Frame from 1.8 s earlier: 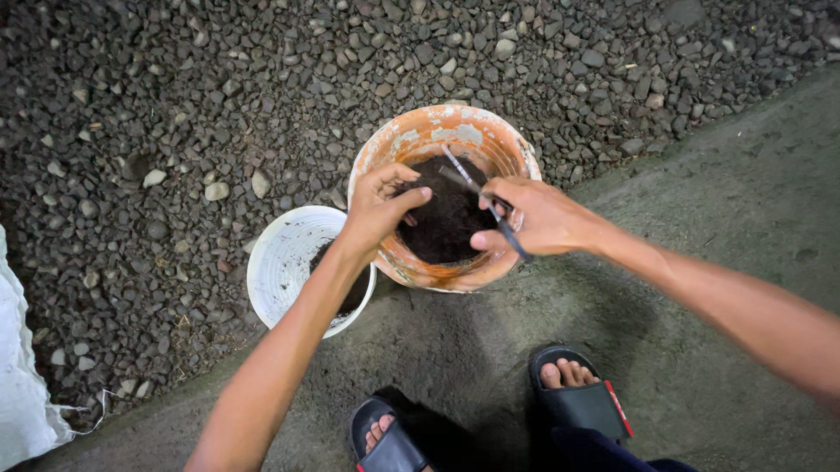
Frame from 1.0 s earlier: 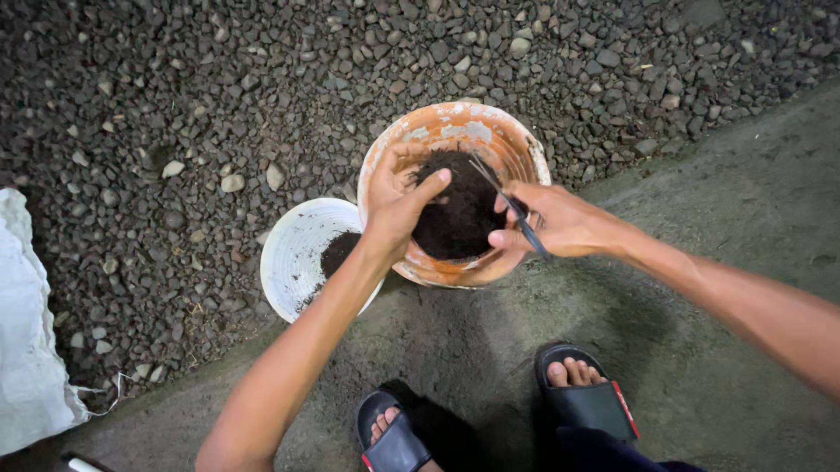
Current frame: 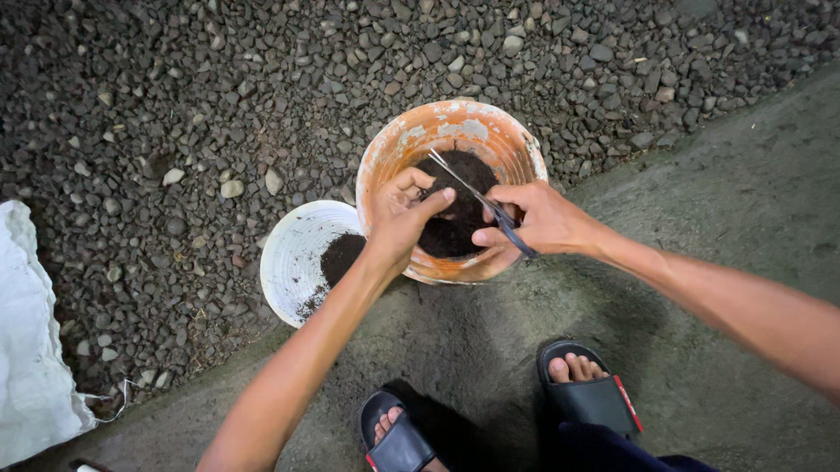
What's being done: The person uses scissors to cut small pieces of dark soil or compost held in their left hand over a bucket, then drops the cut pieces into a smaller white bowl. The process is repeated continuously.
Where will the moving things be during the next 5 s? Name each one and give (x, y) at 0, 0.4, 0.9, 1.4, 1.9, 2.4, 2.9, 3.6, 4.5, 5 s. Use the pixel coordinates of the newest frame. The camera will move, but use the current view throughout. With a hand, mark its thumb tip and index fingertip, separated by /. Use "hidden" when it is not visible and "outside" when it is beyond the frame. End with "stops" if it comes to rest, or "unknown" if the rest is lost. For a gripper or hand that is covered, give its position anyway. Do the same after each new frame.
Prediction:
left hand: (450, 194)/(440, 194) (453, 204)/(446, 200) (438, 195)/(433, 191) (447, 193)/(443, 187) (450, 191)/(446, 193) (452, 201)/(445, 204) (449, 200)/(441, 202) (444, 201)/(441, 197) (430, 190)/(422, 193) (439, 201)/(433, 200)
right hand: (480, 241)/(499, 224) (482, 246)/(496, 220) (484, 241)/(505, 225) (462, 255)/(475, 228) (472, 249)/(497, 224) (479, 253)/(504, 230) (475, 245)/(502, 229) (472, 253)/(485, 220) (469, 256)/(492, 227) (476, 257)/(496, 220)

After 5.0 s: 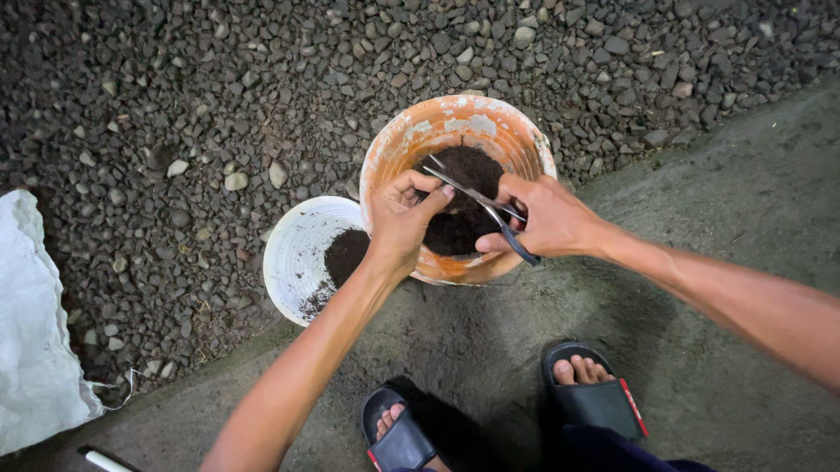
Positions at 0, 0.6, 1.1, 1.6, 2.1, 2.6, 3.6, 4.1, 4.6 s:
black-handled scissors: (482, 201) (482, 201) (479, 203) (507, 195) (476, 202) (477, 199) (481, 196) (471, 210) (468, 203)
left hand: (449, 192)/(442, 191) (449, 197)/(440, 194) (451, 204)/(440, 200) (427, 179)/(420, 174) (452, 184)/(444, 180) (444, 185)/(437, 182) (437, 187)/(432, 180) (435, 179)/(432, 165) (436, 180)/(411, 175)
right hand: (485, 250)/(507, 212) (487, 247)/(506, 207) (484, 255)/(499, 214) (491, 235)/(496, 203) (465, 252)/(479, 206) (475, 245)/(499, 209) (482, 238)/(504, 203) (460, 250)/(477, 223) (462, 240)/(484, 220)

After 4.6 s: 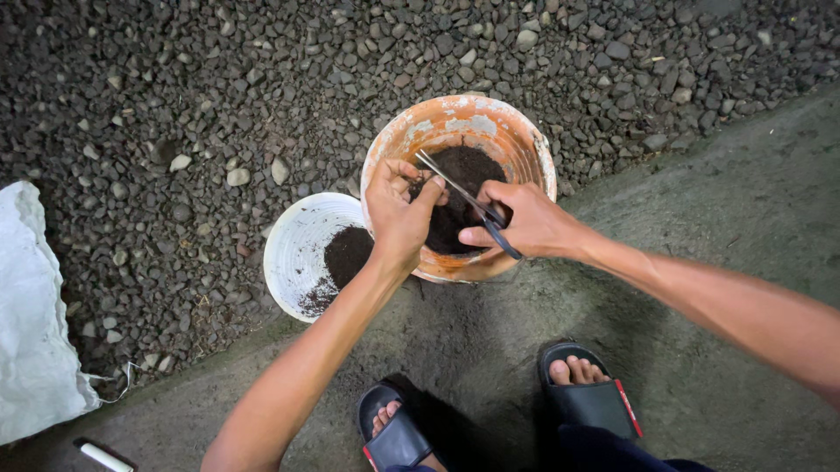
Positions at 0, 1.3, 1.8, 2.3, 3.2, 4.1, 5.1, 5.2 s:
black-handled scissors: (472, 203) (491, 205) (479, 212) (469, 220) (479, 208) (475, 200) stops
clump of dark soil: hidden hidden hidden (368, 245) (324, 229) (425, 171) (434, 190) (439, 193)
left hand: (441, 179)/(417, 173) (364, 175)/(375, 180) (368, 270)/(340, 225) (386, 275)/(372, 247) (336, 249)/(334, 223) (444, 178)/(433, 158) (449, 193)/(441, 182) (455, 197)/(449, 185)
right hand: (466, 240)/(488, 221) (484, 243)/(494, 223) (480, 254)/(485, 229) (473, 259)/(479, 236) (478, 245)/(485, 230) (462, 239)/(479, 226) (470, 243)/(496, 227) (466, 243)/(488, 220)

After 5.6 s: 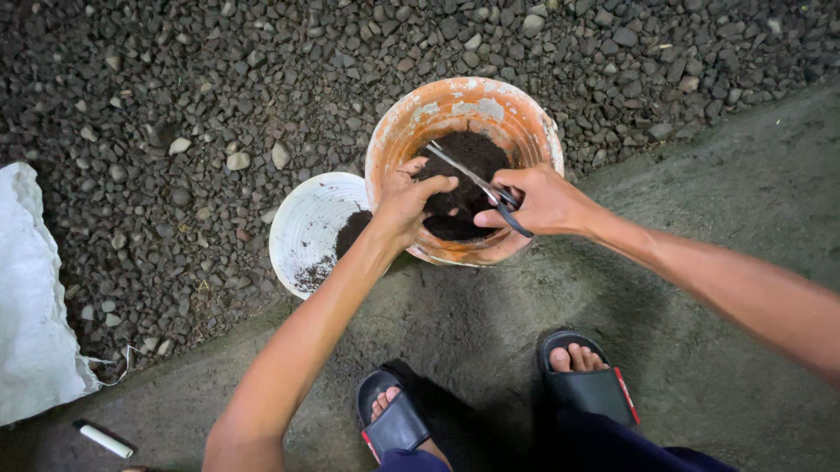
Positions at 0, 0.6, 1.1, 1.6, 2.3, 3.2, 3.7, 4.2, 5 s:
black-handled scissors: (482, 185) (488, 175) (472, 186) (476, 192) (484, 182) (517, 169) (521, 167) (522, 164) (540, 151)
clump of dark soil: (438, 176) (432, 179) (429, 182) (426, 183) (430, 177) (428, 147) (430, 147) hidden hidden
left hand: (455, 182)/(450, 169) (450, 191)/(443, 177) (452, 195)/(449, 178) (446, 194)/(445, 180) (451, 189)/(448, 177) (446, 145)/(438, 145) (452, 149)/(444, 136) (387, 156)/(396, 140) (353, 194)/(349, 190)
right hand: (481, 224)/(506, 205) (488, 226)/(500, 185) (476, 229)/(496, 184) (479, 231)/(499, 193) (481, 222)/(510, 193) (504, 203)/(513, 200) (507, 197)/(515, 199) (507, 192)/(516, 196) (521, 186)/(524, 173)

